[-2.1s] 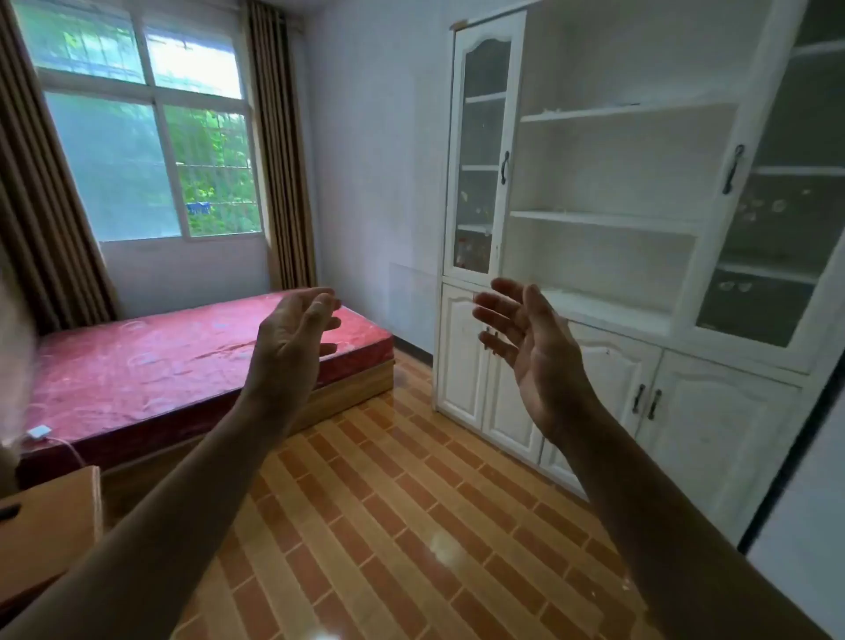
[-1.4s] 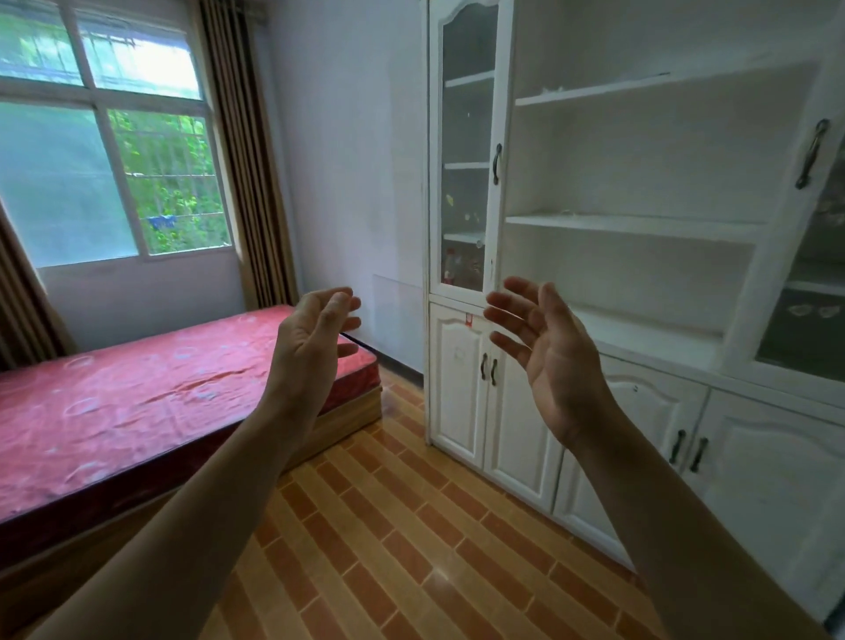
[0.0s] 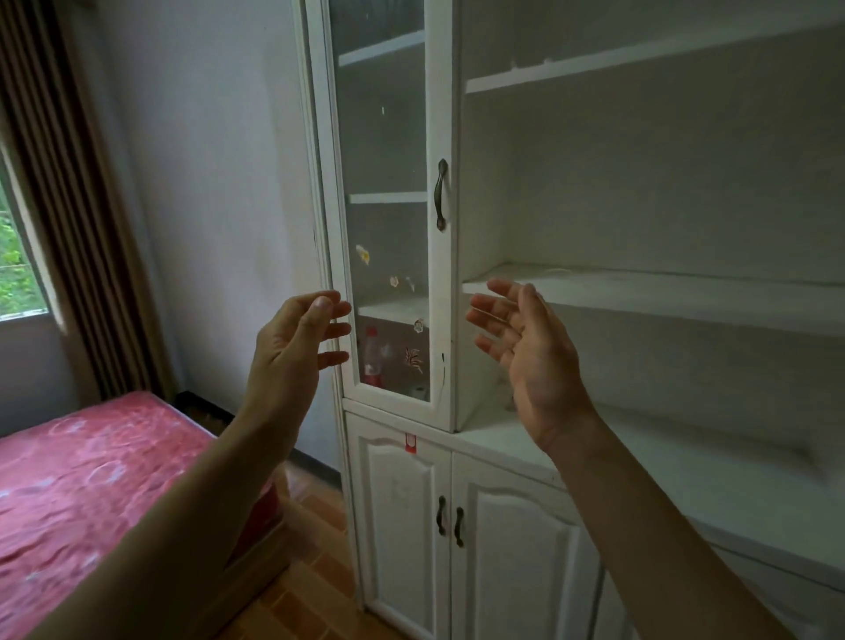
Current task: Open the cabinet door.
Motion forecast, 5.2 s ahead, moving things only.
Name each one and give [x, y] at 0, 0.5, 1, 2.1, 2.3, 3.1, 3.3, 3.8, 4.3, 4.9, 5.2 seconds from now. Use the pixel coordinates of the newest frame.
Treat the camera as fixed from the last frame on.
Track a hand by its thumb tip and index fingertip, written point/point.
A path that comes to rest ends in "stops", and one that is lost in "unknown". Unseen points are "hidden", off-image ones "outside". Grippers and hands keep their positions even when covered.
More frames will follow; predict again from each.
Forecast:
white-framed glass cabinet door: [389, 178] [389, 178] [389, 178] [389, 195] [387, 198] [367, 206] [357, 206] [318, 203] [277, 202] [264, 206] [261, 208]
left hand: [316, 303]/[335, 297] [348, 269]/[364, 266] [387, 235]/[399, 234] [446, 230]/[440, 213] [445, 234]/[434, 213] [403, 245]/[384, 214] [390, 246]/[367, 213] [336, 245]/[307, 209] [261, 249]/[241, 233] [205, 250]/[196, 234] [190, 250]/[186, 247]
right hand: [526, 287]/[486, 284] [461, 254]/[442, 255] [466, 229]/[451, 230] [440, 239]/[447, 225] [440, 248]/[444, 228] [401, 255]/[405, 229] [384, 256]/[389, 229] [324, 262]/[327, 233] [252, 268]/[256, 232] [210, 272]/[217, 239] [192, 273]/[203, 241]

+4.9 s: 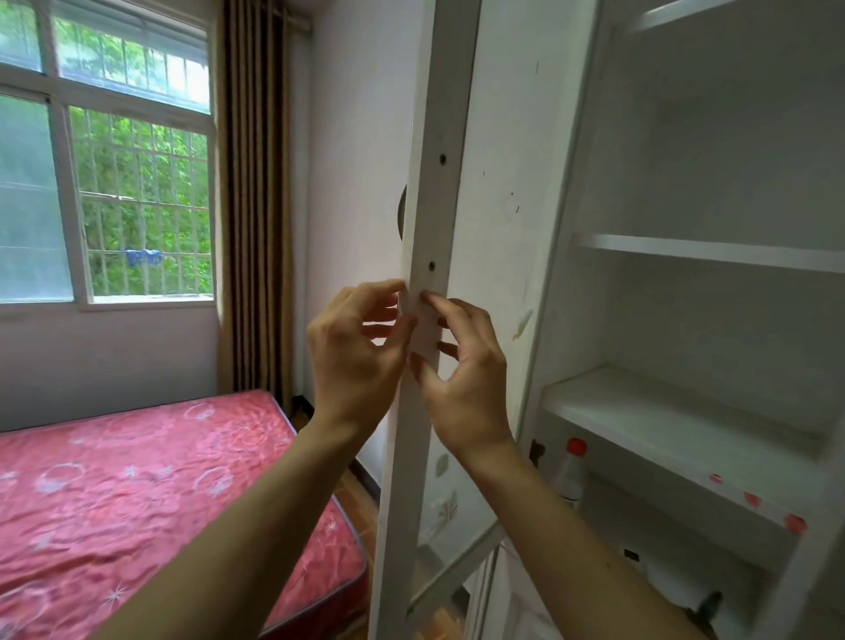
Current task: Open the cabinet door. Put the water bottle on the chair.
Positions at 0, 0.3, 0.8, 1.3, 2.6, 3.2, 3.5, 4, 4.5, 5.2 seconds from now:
white-framed glass cabinet door: [491, 238] [478, 240] [485, 353] stops
clear water bottle with red cap: [569, 479] [569, 479] [569, 479] [569, 479] [569, 479] [568, 482] [567, 481] [563, 484] [556, 510] outside
left hand: [408, 310]/[401, 279] [379, 301]/[375, 295] [375, 307]/[375, 284] [501, 395]/[515, 388] [556, 477]/[550, 462] [564, 494]/[557, 480] [562, 494]/[556, 477] [562, 498]/[549, 477] [560, 527]/[533, 501] outside
right hand: [406, 348]/[429, 290] [372, 340]/[401, 287] [407, 344]/[442, 290] [600, 420]/[580, 403] [596, 479]/[599, 466] [567, 499]/[575, 480] [567, 497]/[575, 478] [565, 504]/[572, 481] [561, 529]/[559, 497] outside

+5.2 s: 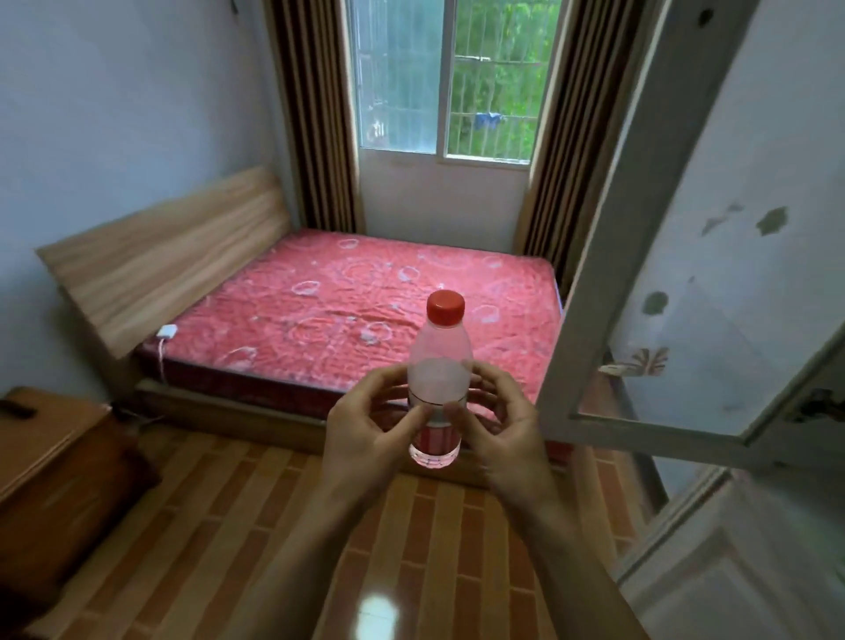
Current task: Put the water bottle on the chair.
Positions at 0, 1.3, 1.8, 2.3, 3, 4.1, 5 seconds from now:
clear water bottle with red cap: [438, 381] [57, 317] outside outside outside outside outside
left hand: [434, 404]/[420, 371] [58, 321]/[28, 308] outside outside outside outside outside
right hand: [448, 401]/[461, 366] [74, 327]/[66, 296] outside outside outside outside outside

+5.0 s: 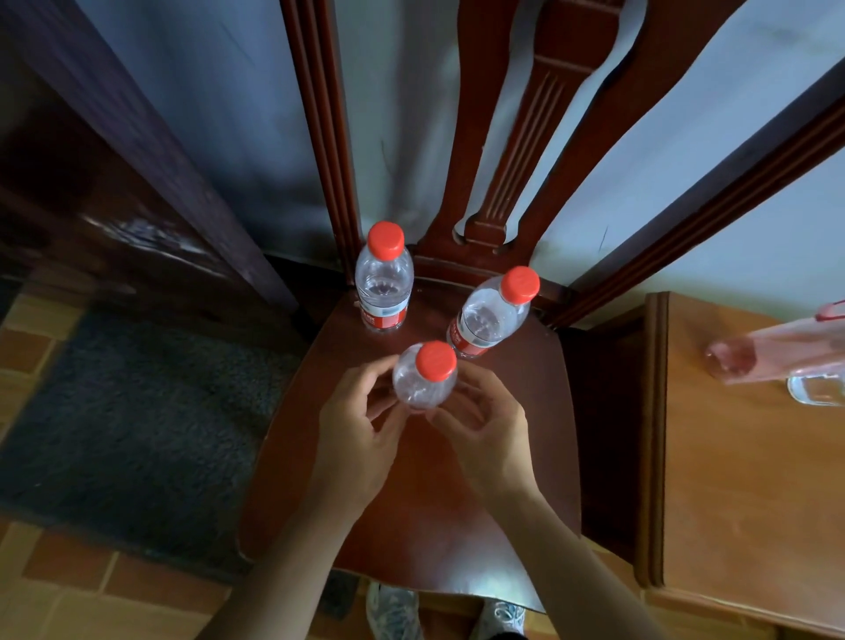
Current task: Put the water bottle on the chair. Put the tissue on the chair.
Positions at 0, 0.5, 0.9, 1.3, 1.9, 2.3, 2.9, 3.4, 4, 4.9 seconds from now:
left hand: [409, 405]/[405, 357] [427, 407]/[381, 347] [457, 348]/[424, 285] unknown
right hand: [428, 415]/[445, 371] [429, 433]/[468, 347] [518, 385]/[543, 302] unknown

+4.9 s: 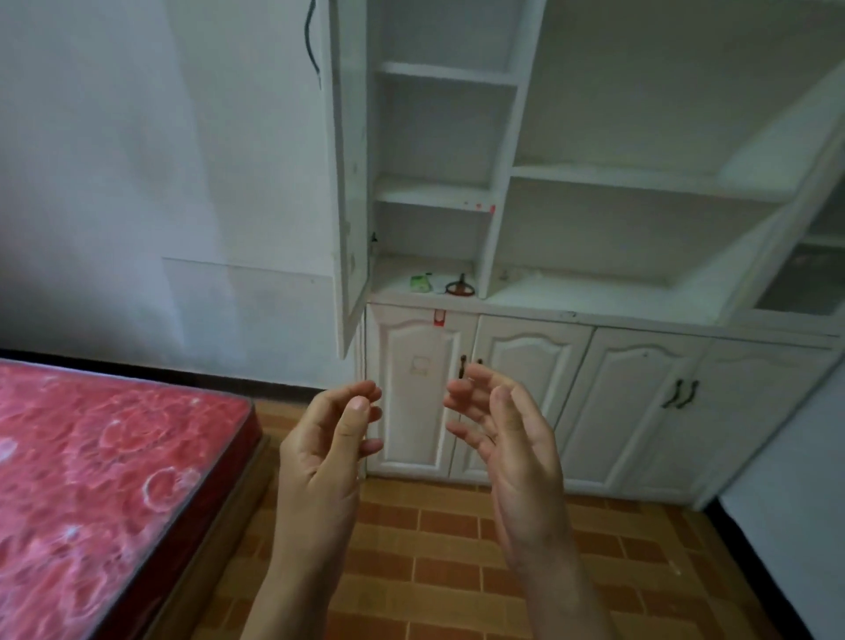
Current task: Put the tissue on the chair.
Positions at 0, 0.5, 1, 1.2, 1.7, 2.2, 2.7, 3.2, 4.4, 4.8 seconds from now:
green tissue pack: [421, 282] [421, 282] [421, 282] [421, 282] [421, 282] [421, 282] [421, 282] [420, 282] [426, 264] [426, 264]
left hand: [358, 404]/[379, 385] [452, 295]/[460, 294] [447, 264]/[454, 263] [434, 240]/[440, 241] [430, 241]/[436, 242] [433, 240]/[440, 239] [410, 258]/[416, 259] [411, 268]/[416, 271] [416, 251]/[417, 244] [424, 248]/[421, 246]
right hand: [494, 391]/[461, 370] [541, 294]/[520, 289] [523, 259]/[508, 256] [499, 234]/[485, 234] [477, 235]/[467, 237] [465, 237]/[455, 242] [437, 258]/[434, 259] [428, 260]/[425, 264] [433, 250]/[433, 249] [435, 248]/[434, 246]

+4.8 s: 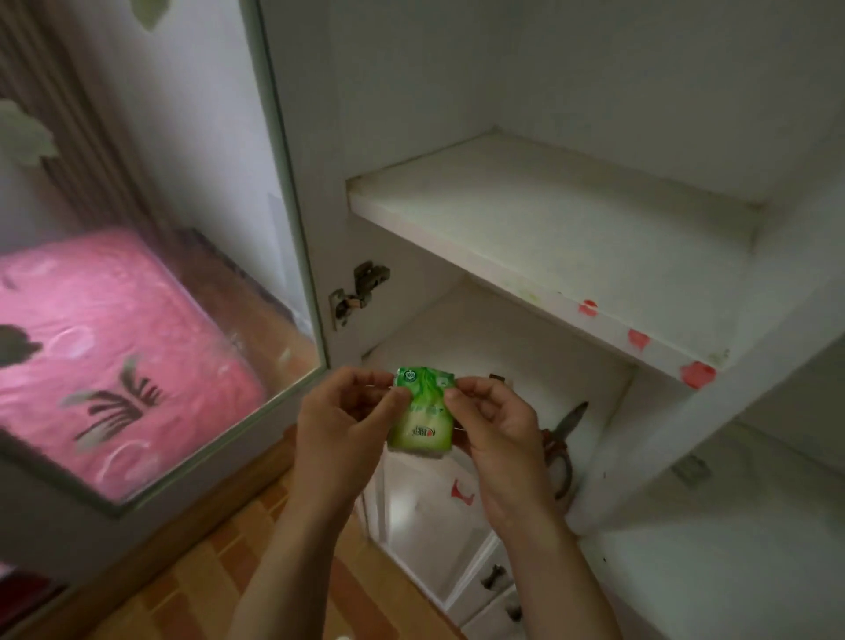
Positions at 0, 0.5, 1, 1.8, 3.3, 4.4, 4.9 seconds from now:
green tissue pack: [422, 412] [294, 527] outside hidden hidden hidden hidden
left hand: [403, 390]/[398, 382] [242, 539]/[238, 536] outside unknown
right hand: [447, 394]/[449, 388] [316, 501]/[318, 496] outside unknown

